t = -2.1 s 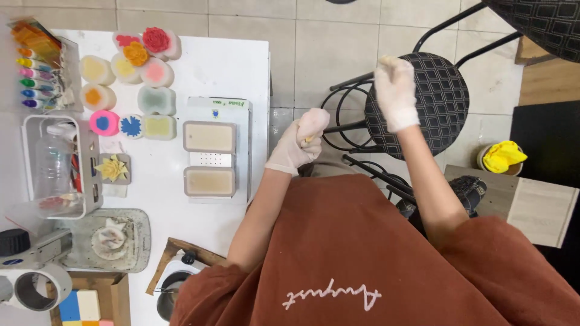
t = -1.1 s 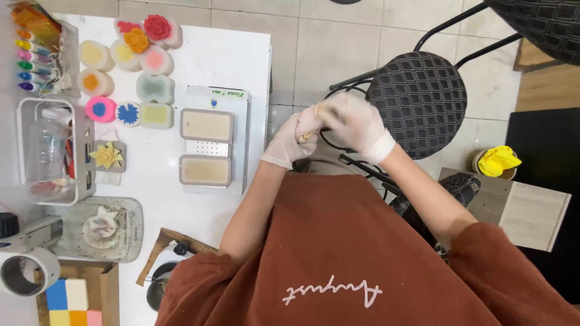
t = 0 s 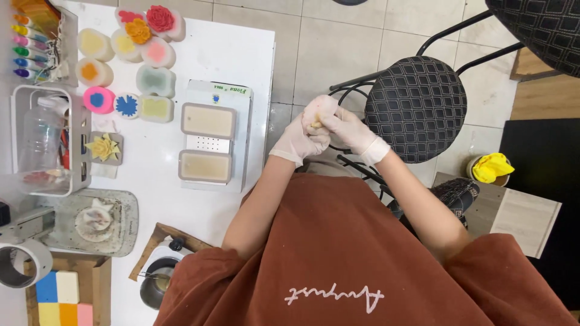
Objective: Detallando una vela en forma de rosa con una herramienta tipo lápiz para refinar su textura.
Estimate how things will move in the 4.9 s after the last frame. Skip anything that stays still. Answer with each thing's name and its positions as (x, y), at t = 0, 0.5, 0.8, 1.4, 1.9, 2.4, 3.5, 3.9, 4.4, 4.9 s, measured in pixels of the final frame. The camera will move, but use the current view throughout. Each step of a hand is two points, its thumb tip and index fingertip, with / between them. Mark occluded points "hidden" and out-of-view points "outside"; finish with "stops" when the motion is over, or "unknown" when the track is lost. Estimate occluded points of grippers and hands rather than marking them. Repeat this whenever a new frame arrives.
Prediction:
pale pink silicone rose mold: (319, 110) (328, 102) (326, 105) (331, 104) (343, 99) (357, 96) (360, 94) (357, 91) (356, 98) (351, 99)
left hand: (311, 105)/(315, 115) (321, 99)/(322, 109) (330, 93)/(333, 112) (319, 101)/(330, 100) (327, 95)/(327, 91) (345, 104)/(344, 94) (342, 99)/(340, 99) (348, 100)/(347, 88) (335, 95)/(342, 95) (329, 96)/(338, 97)
right hand: (324, 112)/(318, 105) (336, 107)/(322, 108) (332, 111)/(327, 100) (335, 111)/(330, 94) (354, 89)/(342, 96) (368, 85)/(358, 96) (372, 88)/(367, 85) (370, 83)/(367, 87) (368, 83)/(364, 93) (365, 85)/(362, 93)

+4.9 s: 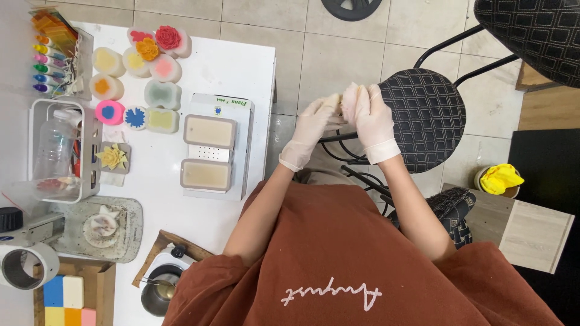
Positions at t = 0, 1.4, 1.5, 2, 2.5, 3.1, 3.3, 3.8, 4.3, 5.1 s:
pale pink silicone rose mold: (351, 102) (324, 117) (325, 138) (327, 127) (355, 109) (355, 108) (364, 107) (357, 111) (357, 114) (360, 111)
left hand: (330, 99)/(339, 101) (278, 84)/(299, 67) (274, 78)/(283, 62) (285, 75)/(314, 53) (270, 73)/(303, 57) (337, 110)/(348, 108) (327, 106)/(351, 106) (347, 115)/(340, 124) (344, 123)/(336, 134) (341, 116)/(344, 120)
right hand: (364, 89)/(362, 97) (333, 102)/(344, 105) (328, 117)/(329, 113) (336, 104)/(340, 115) (370, 83)/(352, 95) (375, 93)/(361, 104) (385, 92)/(367, 92) (376, 94)/(363, 105) (375, 96)/(363, 109) (380, 94)/(369, 110)

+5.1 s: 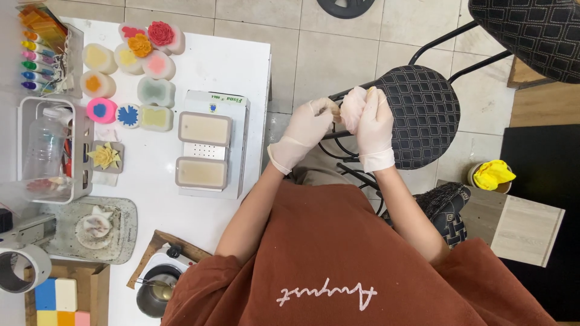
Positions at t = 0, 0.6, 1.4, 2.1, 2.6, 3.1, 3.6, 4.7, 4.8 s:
pale pink silicone rose mold: (353, 109) (352, 108) (353, 114) (359, 108) (366, 118) (353, 114) (329, 109) (349, 103) (350, 103)
left hand: (333, 113)/(336, 117) (337, 107)/(340, 116) (337, 108)/(341, 119) (328, 97)/(319, 113) (357, 113)/(339, 108) (334, 106)/(331, 103) (305, 82)/(324, 69) (335, 91)/(339, 78) (334, 91)/(342, 78)
right hand: (372, 91)/(362, 107) (373, 90)/(362, 104) (370, 94)/(354, 98) (346, 99)/(355, 114) (344, 101)/(339, 119) (340, 102)/(344, 119) (342, 94)/(336, 97) (389, 73)/(356, 76) (386, 73)/(353, 77)

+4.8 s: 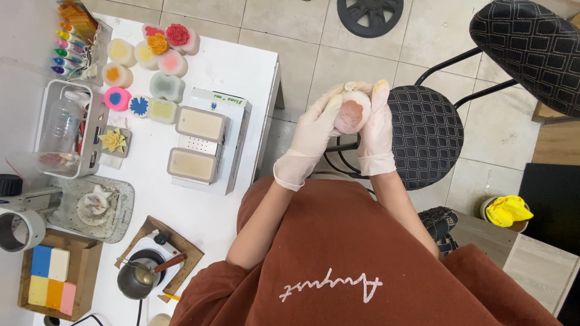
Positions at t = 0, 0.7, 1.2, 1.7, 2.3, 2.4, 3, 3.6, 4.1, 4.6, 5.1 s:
pale pink silicone rose mold: (352, 112) (333, 104) (324, 93) (302, 126) (201, 199) (194, 222) (154, 317) outside outside outside outside
left hand: (335, 99)/(345, 89) (310, 94)/(320, 98) (284, 97)/(306, 89) (210, 134)/(244, 100) (196, 218)/(185, 180) (196, 243)/(163, 210) outside/(151, 317) outside outside outside outside
right hand: (386, 86)/(356, 89) (357, 90)/(345, 99) (339, 97)/(337, 83) (298, 129)/(289, 121) (220, 224)/(200, 182) (208, 231)/(183, 191) (180, 296)/(178, 293) (218, 221)/(228, 220) outside outside outside

